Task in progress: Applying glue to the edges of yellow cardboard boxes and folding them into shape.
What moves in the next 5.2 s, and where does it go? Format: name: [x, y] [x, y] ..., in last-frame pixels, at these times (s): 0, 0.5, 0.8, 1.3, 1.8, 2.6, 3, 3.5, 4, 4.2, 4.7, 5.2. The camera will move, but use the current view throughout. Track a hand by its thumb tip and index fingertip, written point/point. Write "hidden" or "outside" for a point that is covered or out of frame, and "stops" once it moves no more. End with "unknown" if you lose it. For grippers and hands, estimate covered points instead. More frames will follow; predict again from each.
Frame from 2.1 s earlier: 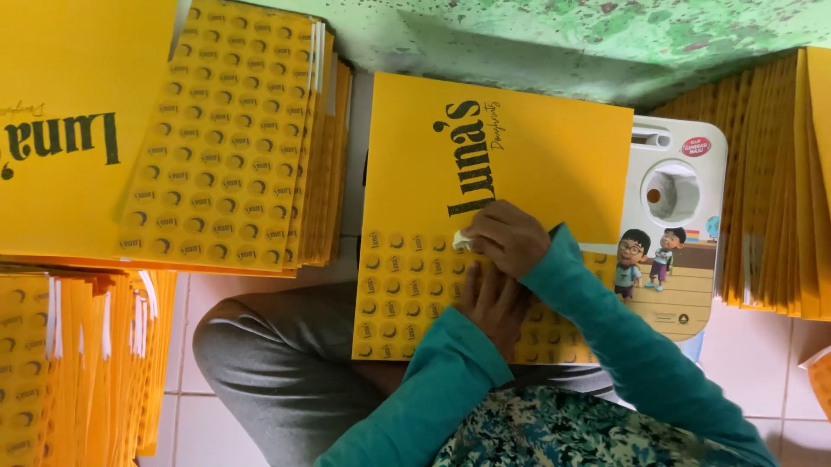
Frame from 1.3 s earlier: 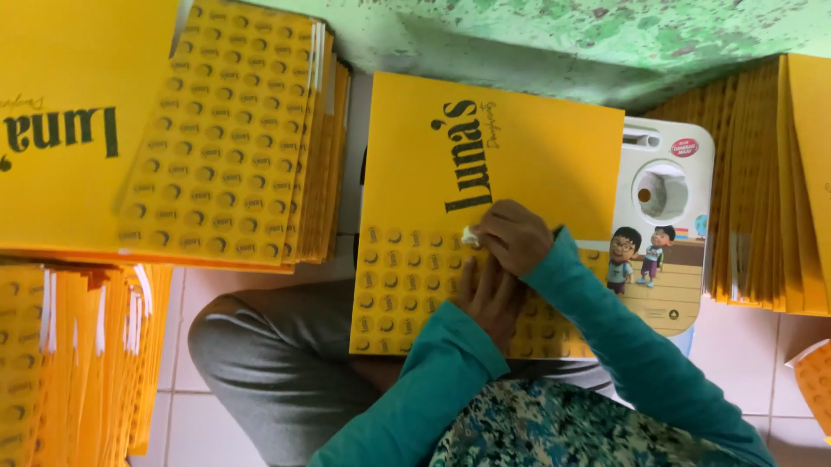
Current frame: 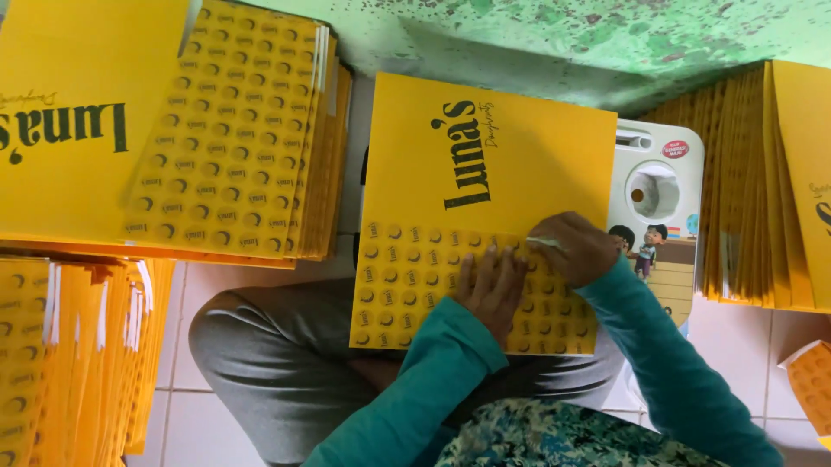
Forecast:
small white wiping cloth: [541, 241] [539, 239] [514, 240] [543, 242] [556, 243] [515, 239] [498, 239] [533, 246] [470, 238] [483, 245] [459, 239] [559, 246]
left hand: [511, 283]/[523, 258] [517, 283]/[525, 257] [516, 280]/[524, 257] [516, 281]/[525, 257] [520, 284]/[524, 256] [515, 282]/[523, 254] [521, 272]/[520, 260] [469, 262]/[464, 250] [437, 268]/[434, 247] [434, 265]/[432, 247] [426, 261]/[431, 246] [426, 263]/[436, 249]
right hand: [536, 236]/[527, 230] [529, 230]/[519, 234] [502, 233]/[489, 229] [532, 236]/[521, 236] [549, 234]/[536, 235] [506, 232]/[510, 240] [490, 232]/[494, 240] [518, 238]/[523, 244] [456, 231]/[461, 236] [464, 238]/[472, 244] [448, 232]/[456, 239] [544, 241]/[550, 242]

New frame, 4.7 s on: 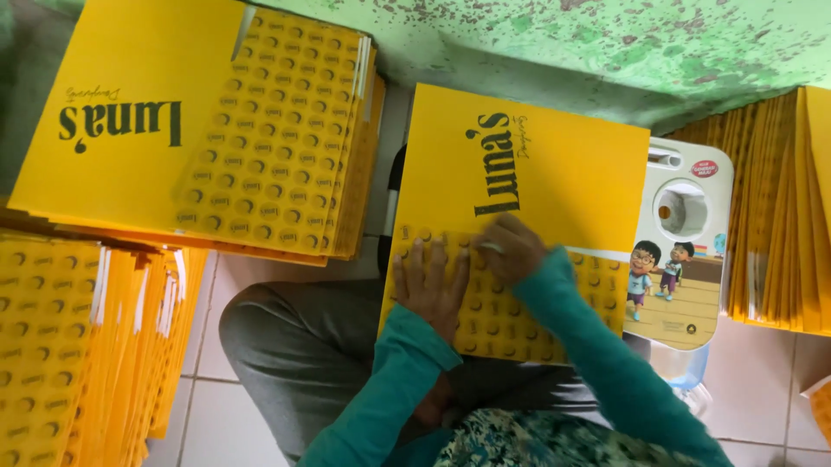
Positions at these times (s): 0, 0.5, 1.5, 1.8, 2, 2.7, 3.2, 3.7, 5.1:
small white wiping cloth: [488, 246] [585, 260] [553, 265] [476, 240] [477, 241] [419, 237] [418, 236] [456, 244] [472, 244]
left hand: [459, 265]/[466, 251] [458, 267]/[470, 255] [460, 270]/[468, 255] [461, 268]/[463, 250] [430, 263]/[422, 244] [413, 253]/[412, 244] [415, 255]/[410, 256] [419, 255]/[414, 261] [420, 259]/[417, 250]
right hand: [477, 239]/[485, 247] [569, 254]/[576, 255] [540, 257]/[544, 262] [463, 232]/[469, 241] [462, 233]/[472, 242] [405, 224]/[414, 234] [404, 225]/[414, 235] [450, 228]/[459, 245] [454, 224]/[463, 234]

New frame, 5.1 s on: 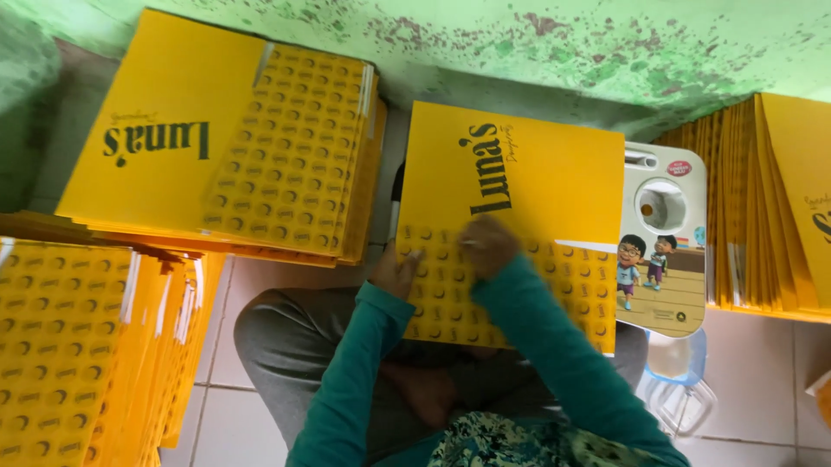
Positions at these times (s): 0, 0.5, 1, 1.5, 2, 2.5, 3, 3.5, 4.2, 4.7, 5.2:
small white wiping cloth: [470, 243] [517, 247] [530, 247] [465, 244] [532, 253] [475, 242] [434, 238] [569, 254] [434, 235] [550, 258] [415, 237]
left hand: [422, 251]/[419, 246] [434, 248]/[420, 242] [439, 244]/[422, 242] [422, 240]/[416, 245] [430, 246]/[421, 248] [442, 244]/[421, 227] [418, 250]/[413, 232] [426, 248]/[418, 243] [422, 247]/[416, 250] [437, 245]/[416, 232] [420, 249]/[409, 244]
right hand: [453, 225]/[462, 234] [507, 250]/[507, 246] [506, 241]/[514, 241] [461, 237]/[456, 237] [518, 257]/[518, 255] [459, 234]/[466, 237] [424, 238]/[431, 239] [560, 252]/[563, 252] [433, 229]/[440, 236] [539, 257]/[542, 255] [410, 232]/[418, 235]

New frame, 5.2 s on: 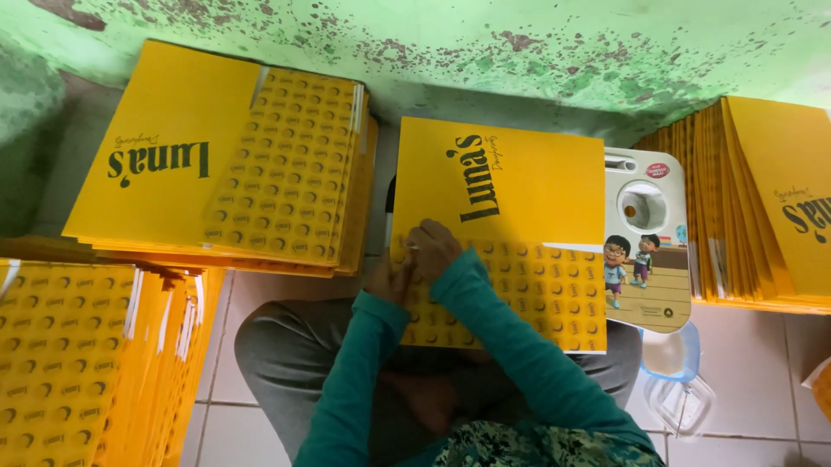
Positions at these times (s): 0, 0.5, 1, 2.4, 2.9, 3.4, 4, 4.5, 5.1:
yellow Luna's cardboard box: [500, 237] [497, 235] [503, 234] [568, 235] [638, 256] [637, 260] [599, 259] [731, 274] outside
small white wiping cloth: [413, 245] [564, 258] [399, 240] hidden hidden hidden hidden outside outside
left hand: [418, 256]/[407, 252] [428, 264]/[403, 241] [417, 254]/[405, 255] [452, 374]/[464, 328] [493, 364]/[497, 327] [483, 360]/[501, 347] [475, 337]/[485, 319] [659, 286]/[598, 226] outside/[780, 229]
right hand: [407, 240]/[415, 243] [554, 252]/[554, 251] [394, 237]/[400, 238] [571, 385]/[574, 417] [637, 437]/[640, 415] [633, 431]/[626, 425] [641, 424]/[624, 423] outside outside

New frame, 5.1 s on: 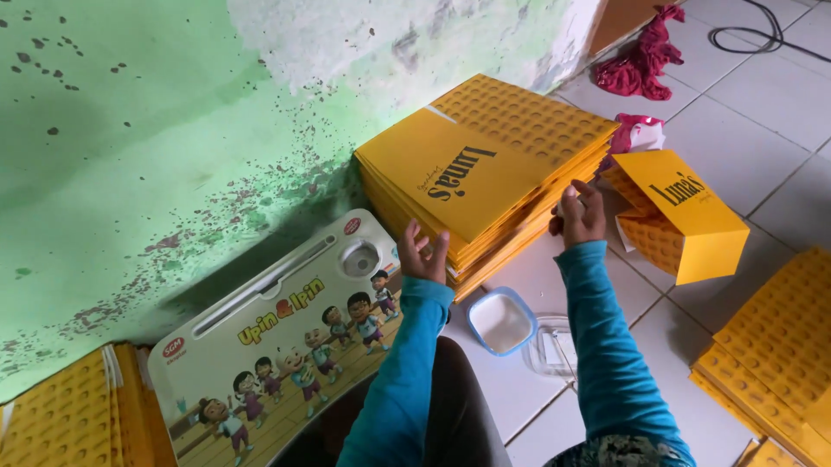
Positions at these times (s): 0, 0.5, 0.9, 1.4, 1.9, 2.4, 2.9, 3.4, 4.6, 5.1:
yellow Luna's cardboard box: [39, 422] [39, 422] [39, 422] [39, 422] [82, 453] [148, 395] [340, 331] [330, 338] [318, 345] [323, 347]
small white wiping cloth: [569, 197] [528, 230] [430, 354] outside hidden hidden hidden hidden [518, 434] [518, 434]
thin glue brush: [560, 349] [560, 349] [560, 349] [560, 349] [560, 349] [560, 349] [560, 349] [560, 349] [571, 343] [542, 307]
left hand: [443, 229]/[414, 220] [444, 228]/[415, 217] [317, 378]/[303, 364] outside outside outside [317, 463]/[318, 439] outside/[274, 441] [294, 451]/[293, 425] [293, 454]/[294, 428]
right hand: [570, 187]/[575, 181] [513, 214]/[540, 194] [414, 348]/[406, 344] outside outside [214, 377]/[203, 363] [397, 445]/[386, 408] [490, 402]/[491, 384] [583, 361]/[574, 366] [552, 323]/[557, 313]

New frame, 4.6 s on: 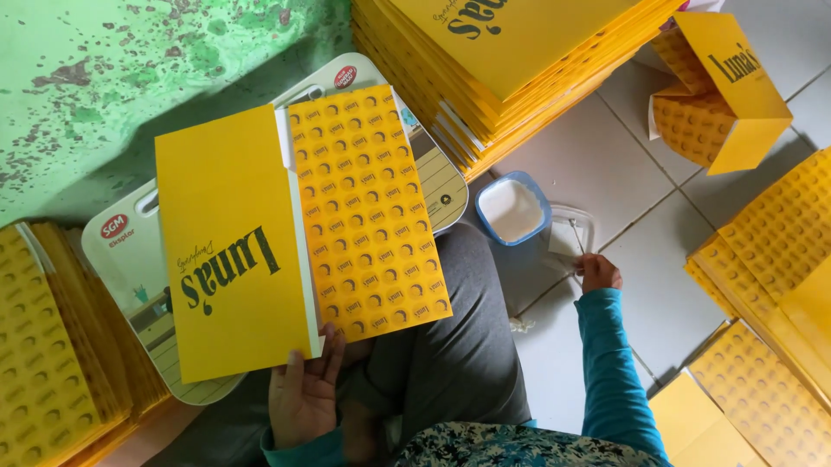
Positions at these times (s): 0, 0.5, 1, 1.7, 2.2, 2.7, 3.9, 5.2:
yellow Luna's cardboard box: [299, 233] [302, 235] [304, 233] [305, 235] [305, 232] [305, 232] [283, 248] [284, 245]
thin glue brush: [578, 239] [569, 198] [518, 183] [527, 189] [541, 185] [524, 207] [334, 309] [314, 269]
left hand: [293, 351]/[285, 321] [292, 354]/[287, 324] [297, 354]/[290, 327] [297, 357]/[289, 329] [297, 359]/[290, 331] [303, 354]/[302, 327] [308, 355]/[311, 336] [309, 354]/[312, 335]
right hand: [589, 256]/[576, 261] [580, 215]/[586, 205] [533, 182]/[527, 180] [557, 190]/[548, 181] [571, 176]/[564, 181] [559, 196]/[557, 204] [366, 278]/[365, 283] [342, 240]/[339, 254]

